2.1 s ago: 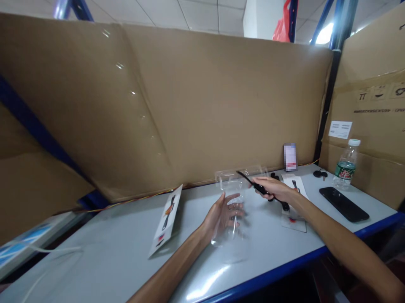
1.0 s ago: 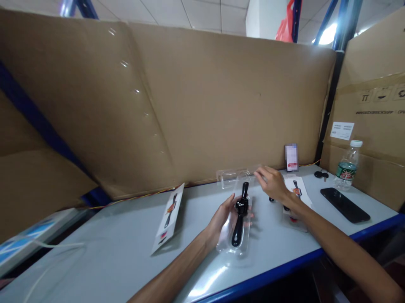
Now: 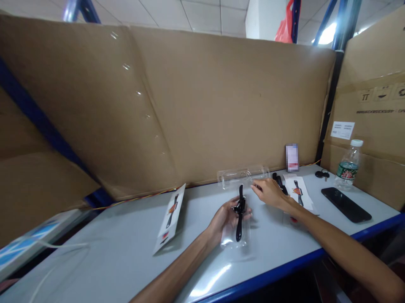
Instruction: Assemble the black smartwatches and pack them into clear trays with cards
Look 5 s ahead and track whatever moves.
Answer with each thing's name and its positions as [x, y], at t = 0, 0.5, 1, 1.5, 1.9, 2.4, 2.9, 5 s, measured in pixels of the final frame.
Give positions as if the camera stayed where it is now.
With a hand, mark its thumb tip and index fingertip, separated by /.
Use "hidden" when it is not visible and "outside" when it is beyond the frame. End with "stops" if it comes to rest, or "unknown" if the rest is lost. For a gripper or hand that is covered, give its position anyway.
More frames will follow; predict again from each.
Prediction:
black watch-shaped tool: [240, 208] [239, 207] [244, 209] [248, 212] [254, 198] [251, 193] [239, 207] [230, 202]
clear plastic tray: [237, 215] [237, 217] [243, 218] [248, 220] [244, 226] [236, 225] [237, 214] [229, 208]
white printed product card: [297, 191] [297, 191] [297, 191] [297, 191] [297, 191] [297, 191] [297, 191] [290, 186]
left hand: [240, 205]/[242, 196] [236, 196]/[242, 193] [245, 219]/[245, 194] [250, 225]/[252, 197] [244, 197]/[252, 196] [239, 196]/[250, 197] [236, 194]/[242, 193] [235, 202]/[232, 190]
right hand: [252, 187]/[254, 192] [250, 189]/[253, 195] [252, 186]/[249, 189] [245, 190]/[250, 195] [253, 175]/[260, 179] [248, 195]/[253, 201] [251, 194]/[245, 196] [282, 172]/[284, 174]

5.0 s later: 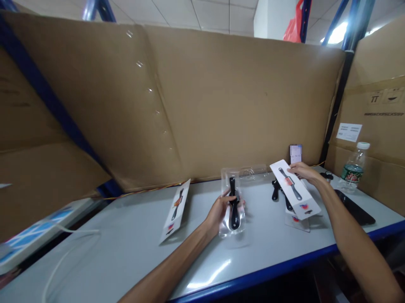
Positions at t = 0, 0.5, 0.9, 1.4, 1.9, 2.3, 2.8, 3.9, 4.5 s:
black watch-shaped tool: [233, 199] [242, 216] [239, 203] [225, 188] [215, 193] [206, 192] [203, 192] [191, 188] [209, 185]
clear plastic tray: [232, 205] [238, 221] [236, 205] [224, 189] [216, 197] [208, 195] [205, 195] [193, 187] [210, 185]
white printed product card: [293, 186] [282, 209] [282, 209] [282, 209] [274, 208] [270, 207] [249, 236] [218, 212] [224, 206]
left hand: [237, 199]/[235, 187] [247, 214]/[254, 199] [231, 182]/[248, 185] [213, 185]/[223, 177] [207, 185]/[222, 181] [195, 183]/[210, 178] [191, 185]/[207, 180] [185, 188]/[204, 179] [212, 187]/[228, 189]
right hand: [286, 172]/[288, 174] [264, 175]/[263, 178] [260, 183]/[265, 184] [247, 192]/[255, 191] [256, 197]/[263, 193] [265, 206]/[268, 200] [254, 243]/[249, 229] [219, 284]/[217, 236] [218, 250]/[217, 220]

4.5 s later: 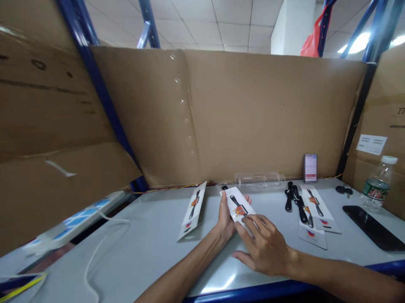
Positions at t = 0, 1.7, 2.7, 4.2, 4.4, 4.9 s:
black watch-shaped tool: [299, 201] [299, 201] [299, 201] [306, 205] [307, 193] [262, 191]
clear plastic tray: [264, 179] [264, 179] [223, 195] [235, 205] [236, 206] [242, 205]
white printed product card: [240, 210] hidden [216, 206] stops
right hand: [232, 254]/[233, 224] [288, 183]/[285, 179] [243, 227]/[243, 225] [295, 201]/[299, 200] [296, 193]/[300, 191] [265, 203]/[259, 189]

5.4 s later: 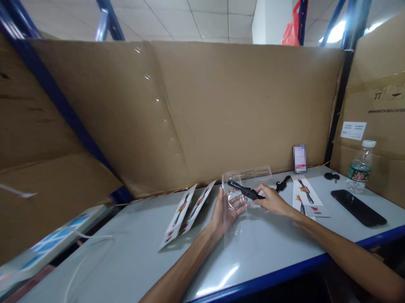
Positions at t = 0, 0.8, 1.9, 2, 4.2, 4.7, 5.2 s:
black watch-shaped tool: [249, 193] [243, 206] [226, 202] [225, 201] hidden hidden hidden
clear plastic tray: [237, 204] [245, 215] [230, 209] [230, 208] hidden hidden hidden
white printed product card: [306, 191] [306, 191] [315, 199] [315, 198] [224, 207] [224, 207] [220, 206]
left hand: [224, 186]/[236, 190] [239, 192]/[250, 195] [221, 190]/[230, 190] [218, 189]/[229, 190] unknown
right hand: [254, 203]/[255, 195] [250, 199]/[244, 198] [299, 179]/[304, 187] [304, 186]/[307, 188] [248, 227]/[229, 196] [248, 216]/[241, 196] [267, 171]/[269, 171]

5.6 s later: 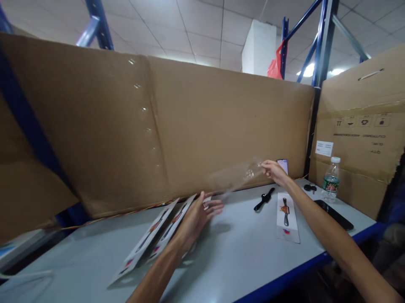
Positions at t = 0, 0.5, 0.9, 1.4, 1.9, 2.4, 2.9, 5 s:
black watch-shaped tool: [265, 199] [265, 199] [268, 206] [267, 197] [254, 186] [227, 218] [228, 219] [219, 223]
clear plastic tray: [235, 178] [227, 218] [224, 220] [225, 220] [227, 222] [226, 228] stops
left hand: [207, 191]/[216, 194] [222, 199]/[233, 199] [220, 200]/[233, 201] [219, 202]/[233, 205] [217, 205]/[229, 205] [219, 205]/[230, 209] unknown
right hand: [261, 166]/[262, 168] [251, 191]/[256, 191] [261, 200]/[259, 198] [261, 194]/[261, 198] [246, 184]/[249, 184] [222, 215]/[225, 209] [229, 201]/[225, 206] unknown

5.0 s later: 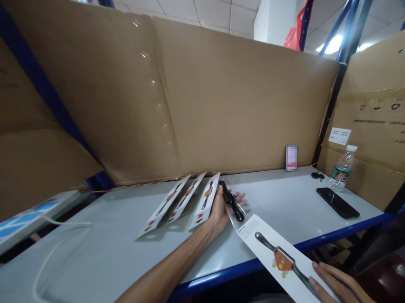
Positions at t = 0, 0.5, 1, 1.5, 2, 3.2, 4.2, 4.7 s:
white printed product card: hidden hidden [254, 245] [229, 205] [225, 198] [230, 201] [240, 206] [255, 195]
left hand: [223, 186]/[230, 189] [221, 186]/[229, 190] [223, 187]/[230, 192] [225, 186]/[238, 189] [228, 185]/[229, 193] [233, 189]/[235, 190] [248, 196]/[248, 197] [241, 188]/[239, 186]

